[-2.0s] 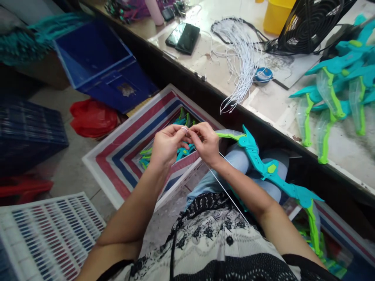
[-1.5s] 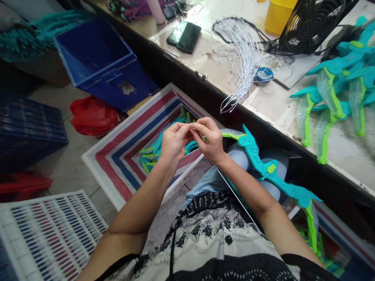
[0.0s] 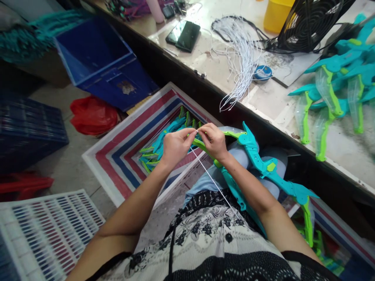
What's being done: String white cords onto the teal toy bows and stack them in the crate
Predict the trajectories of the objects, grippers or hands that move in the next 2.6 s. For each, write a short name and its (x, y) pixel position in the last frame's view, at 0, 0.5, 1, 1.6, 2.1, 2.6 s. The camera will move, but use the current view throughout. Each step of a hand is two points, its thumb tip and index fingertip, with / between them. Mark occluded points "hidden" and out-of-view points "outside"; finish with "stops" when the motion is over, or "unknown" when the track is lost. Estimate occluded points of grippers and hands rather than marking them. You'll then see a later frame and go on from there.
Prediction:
teal and green toy bow: (238, 195) (238, 197) (245, 196) (245, 198) (244, 199) (247, 184)
teal and green toy bow: (270, 169) (270, 169) (270, 169) (272, 172) (253, 175) (260, 178)
white cord: (219, 190) (219, 191) (219, 191) (219, 193) (222, 199) (254, 152)
left hand: (196, 132)/(198, 134) (194, 134)/(197, 137) (196, 137)/(197, 141) (195, 139)/(197, 142) (220, 191)/(229, 185) (240, 165)/(248, 156)
right hand: (199, 131)/(196, 134) (198, 132)/(195, 132) (198, 137)/(196, 139) (246, 153)/(249, 145) (251, 181)/(244, 170) (244, 161)/(247, 169)

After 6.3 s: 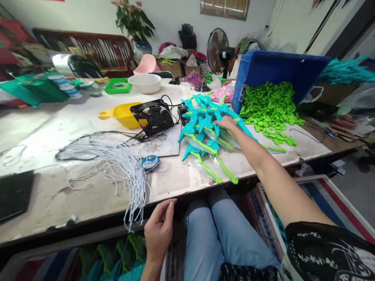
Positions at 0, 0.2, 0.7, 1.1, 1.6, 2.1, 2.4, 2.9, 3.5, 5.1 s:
teal and green toy bow: (230, 116) (231, 113) (232, 106) (232, 98) (234, 84) (225, 243) (230, 259) (225, 268) (225, 277) (219, 275)
teal and green toy bow: hidden hidden hidden hidden (249, 121) (230, 220) (229, 239) (219, 227) (211, 225) (211, 225)
left hand: (172, 205)/(175, 202) (185, 196)/(187, 196) (184, 199)/(180, 204) (187, 202)/(183, 205) (191, 209)/(189, 211) (233, 271)/(233, 260) (228, 263)/(223, 243) outside/(222, 252) (221, 263)/(219, 251) (197, 131)/(193, 139)

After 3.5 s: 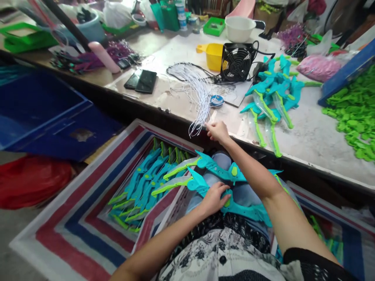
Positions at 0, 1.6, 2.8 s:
white cord: hidden (325, 195) (346, 186)
left hand: (230, 195)/(231, 189) (294, 70)/(280, 81) (355, 125)/(350, 127)
right hand: (205, 124)/(206, 132) (342, 204)/(342, 203) (349, 233)/(332, 226)

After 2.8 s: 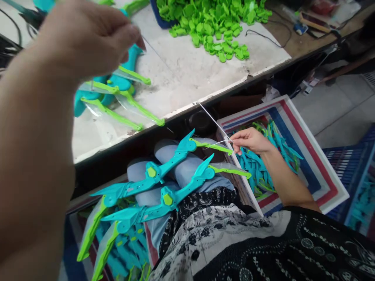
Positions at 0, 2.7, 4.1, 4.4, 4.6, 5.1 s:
white cord: (202, 108) (187, 179) (177, 176) stops
white cord: hidden hidden hidden (223, 188) (163, 223) (159, 236)
left hand: (130, 29)/(140, 37) (178, 184)/(176, 181) (252, 181)/(250, 183) (217, 190)/(215, 188) (85, 263)/(91, 259) (128, 257)/(137, 239)
right hand: (233, 142)/(230, 142) (255, 174)/(254, 176) (248, 175)/(247, 168) unknown

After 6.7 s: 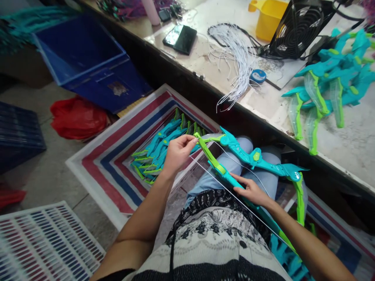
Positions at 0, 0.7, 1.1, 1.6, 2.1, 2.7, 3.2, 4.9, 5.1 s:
teal and green toy bow: (240, 190) (243, 199) (241, 198) (239, 190) (234, 189) (235, 185) (241, 191) (255, 193) (251, 189)
white cord: (249, 169) (249, 169) (249, 169) (249, 169) (249, 169) (249, 169) (249, 169) (249, 169) (261, 179)
white cord: (236, 198) (232, 207) (226, 205) (210, 119) (229, 192) (238, 195) (244, 200) (234, 205) (245, 207)
left hand: (199, 140)/(198, 143) (195, 143)/(194, 138) (194, 144)/(194, 139) (200, 139)/(205, 140) (194, 131)/(193, 132) (212, 133)/(211, 136) (214, 136)/(218, 134) (186, 171)/(184, 174) (175, 167)/(173, 167)
right hand: (234, 188)/(227, 173) (208, 149)/(203, 144) (192, 139)/(195, 144) (223, 108)/(223, 116) (198, 134)/(197, 138) (215, 139)/(207, 130) (216, 133)/(213, 133) (214, 167)/(212, 168) (237, 164)/(236, 165)

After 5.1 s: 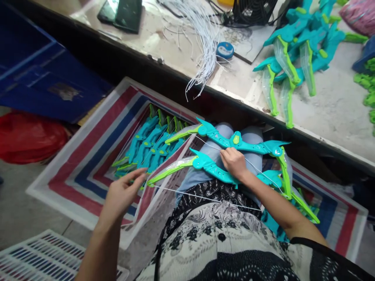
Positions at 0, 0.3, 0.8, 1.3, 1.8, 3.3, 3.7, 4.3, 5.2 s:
teal and green toy bow: (236, 141) (239, 142) (238, 139) (233, 137) (230, 140) (229, 141) (227, 141) (216, 133) (204, 134)
white cord: (247, 161) (212, 147) (209, 146) (233, 169) (230, 169) (229, 169) (228, 168) (227, 163) (224, 164)
left hand: (149, 171)/(148, 170) (188, 135)/(187, 136) (195, 131)/(194, 130) (177, 132)/(175, 135) (169, 134)/(167, 134) (172, 137)/(171, 140) (170, 133)/(170, 136) (170, 128)/(168, 126) (170, 130)/(173, 131)
right hand: (220, 152)/(220, 153) (217, 142)/(217, 131) (213, 141)/(213, 129) (223, 140)/(218, 128) (226, 144)/(220, 134) (226, 145)/(219, 136) (225, 145)/(219, 135) (215, 136)/(211, 130) (172, 125)/(174, 130)

